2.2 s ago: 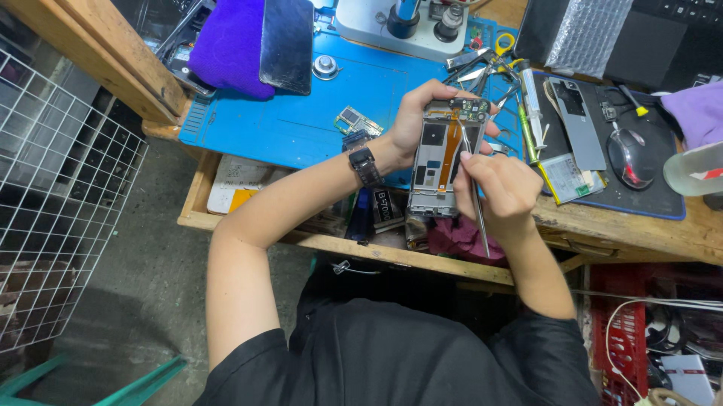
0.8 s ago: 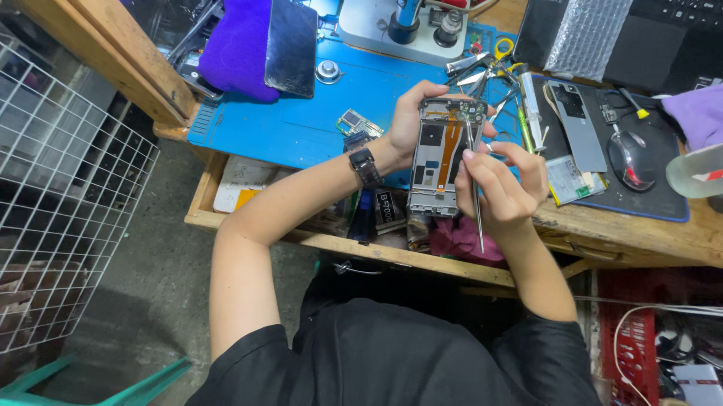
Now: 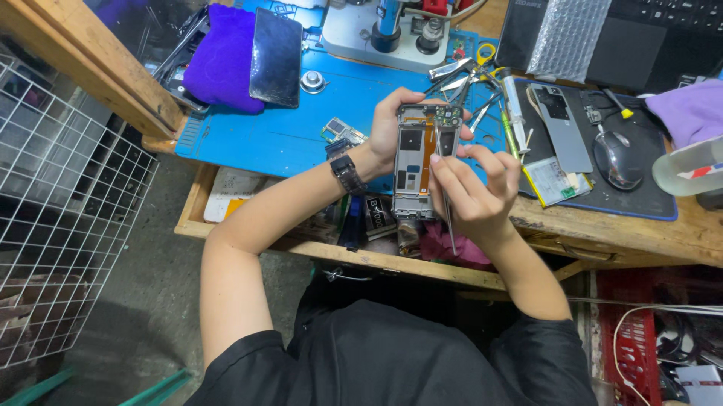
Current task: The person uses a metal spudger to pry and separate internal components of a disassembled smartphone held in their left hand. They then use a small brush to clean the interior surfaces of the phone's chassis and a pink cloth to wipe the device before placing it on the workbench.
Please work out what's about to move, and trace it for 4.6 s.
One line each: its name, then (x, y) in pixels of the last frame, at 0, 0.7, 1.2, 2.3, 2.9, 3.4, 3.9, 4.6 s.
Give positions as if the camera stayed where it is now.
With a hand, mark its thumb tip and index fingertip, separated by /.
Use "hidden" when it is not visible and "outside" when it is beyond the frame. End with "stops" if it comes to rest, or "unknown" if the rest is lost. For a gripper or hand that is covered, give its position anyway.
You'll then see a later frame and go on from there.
metal spudger: (446, 194) (449, 195) (449, 191) (452, 193) (458, 193) (459, 193) (480, 190) (476, 202)
right hand: (435, 168)/(437, 159) (440, 171)/(444, 164) (440, 169)/(443, 161) (440, 170)/(444, 161) (450, 168)/(452, 160) (448, 165)/(452, 156) (454, 154)/(459, 143) (453, 161)/(452, 153)

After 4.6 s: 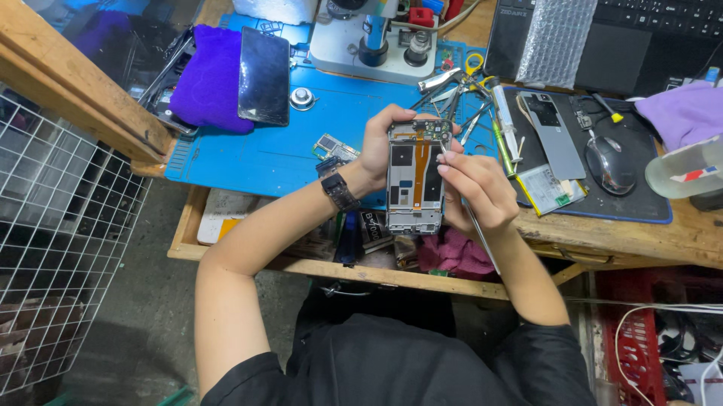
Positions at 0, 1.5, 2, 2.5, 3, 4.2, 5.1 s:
metal spudger: (471, 212) (463, 210) (445, 194) (443, 198) (442, 199) (459, 204) (492, 157)
left hand: (410, 109)/(455, 129) (417, 104)/(466, 125) (418, 100)/(467, 119) (420, 98)/(468, 119) (420, 100)/(467, 121) (420, 101)/(469, 120) (413, 103)/(457, 121)
right hand: (446, 171)/(445, 164) (445, 181)/(447, 179) (437, 176)/(442, 168) (436, 175)/(440, 168) (436, 176)/(440, 169) (453, 176)/(456, 173) (514, 115)/(515, 106)

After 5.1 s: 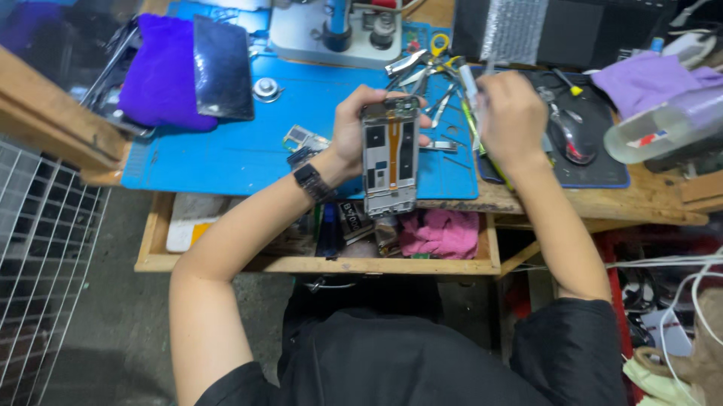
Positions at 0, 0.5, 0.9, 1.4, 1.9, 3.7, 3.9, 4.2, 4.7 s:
opened smartphone chassis: (391, 155) (385, 159) (389, 151) (400, 153) (402, 155) (357, 139) (350, 133) (306, 86) (315, 105)
clear plastic bottle: (667, 124) (702, 112) (615, 90) (490, 59) (483, 71) (650, 105) (636, 110) stops
left hand: (380, 88)/(426, 103) (364, 71)/(421, 107) (374, 77)/(419, 100) (373, 82)/(417, 99) (376, 80)/(417, 102) (317, 70)/(381, 70) (302, 62)/(363, 61) outside/(317, 3) (264, 28)/(330, 29)
right hand: (479, 94)/(480, 85) (649, 98)/outside unknown

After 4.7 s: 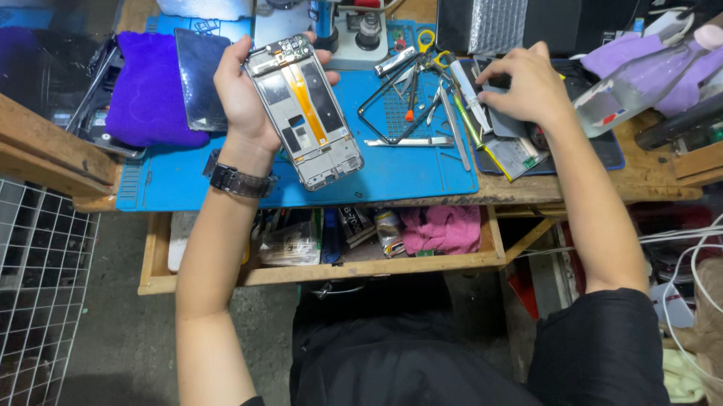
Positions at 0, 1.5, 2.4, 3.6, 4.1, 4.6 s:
opened smartphone chassis: (303, 112) (374, 171) (398, 190) (405, 210) (401, 205) (401, 204)
cream toothbrush: hidden (457, 109) (466, 160) (443, 195) (442, 185) (423, 192)
gray phone back cover: (505, 113) (527, 93) stops
left hand: (245, 38)/(312, 35) (347, 93)/(405, 108) (375, 116)/(432, 130) (377, 155)/(432, 154) (365, 151)/(421, 144) (366, 155)/(418, 142)
right hand: (480, 99)/(481, 79) (450, 109)/(465, 116) (483, 168)/(455, 142) (462, 215)/(441, 184) (466, 191)/(446, 168) (448, 197)/(429, 169)

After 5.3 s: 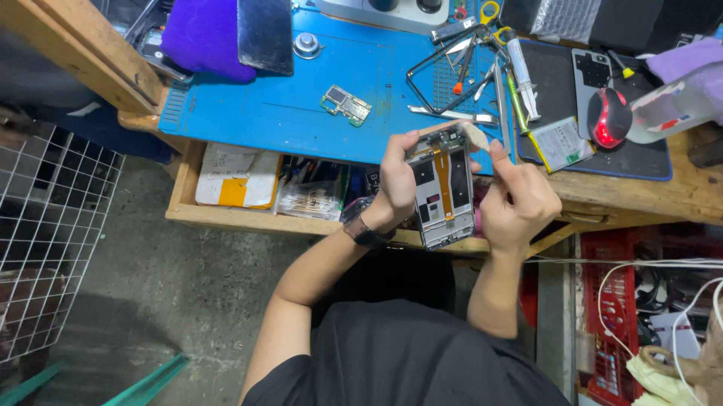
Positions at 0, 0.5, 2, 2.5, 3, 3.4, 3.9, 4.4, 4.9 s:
cream toothbrush: (499, 164) (475, 163) (483, 163) (492, 165) (491, 164) (509, 158) (554, 121) (518, 142) (523, 137)
left hand: (412, 130)/(469, 124) (417, 127)/(466, 121) (405, 135)/(457, 123) (412, 133)/(465, 126) (413, 133)/(468, 127) (433, 137)/(486, 137) (431, 135)/(481, 134) stops
right hand: (493, 180)/(478, 152) (491, 173)/(474, 148) (480, 184)/(466, 155) (490, 178)/(476, 151) (505, 171)/(490, 147) (536, 135)/(537, 155) (556, 113)/(566, 126) (544, 121)/(553, 134) (547, 125)/(553, 140)

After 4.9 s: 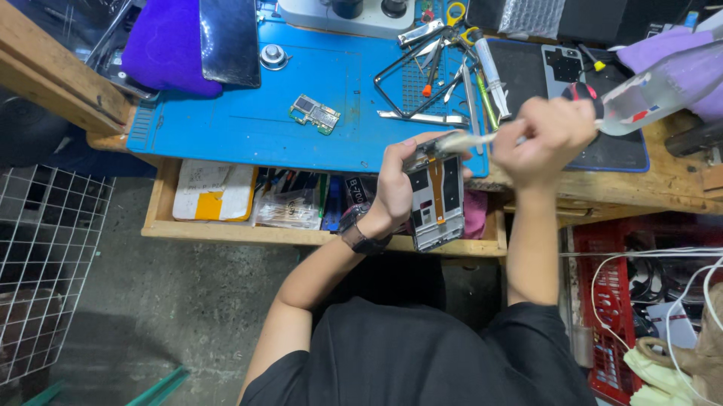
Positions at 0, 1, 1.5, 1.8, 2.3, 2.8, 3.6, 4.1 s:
opened smartphone chassis: (435, 193) (419, 189) (440, 193) (424, 188) (435, 192) (433, 177) stops
cream toothbrush: (503, 135) (566, 142) (480, 177) (495, 173) (477, 176) (519, 156) (464, 167) (459, 174)
left hand: (409, 138)/(459, 133) (397, 138)/(449, 128) (407, 136)/(461, 129) (396, 137)/(447, 125) (407, 142)/(458, 132) (403, 129)/(455, 115) (396, 138)/(444, 117) (400, 145)/(449, 123)
right hand: (526, 122)/(533, 137) (573, 123)/(561, 140) (520, 143)/(517, 174) (518, 146)/(512, 179) (521, 157)/(507, 184) (530, 138)/(516, 165) (491, 148)/(483, 174) (492, 146)/(487, 172)

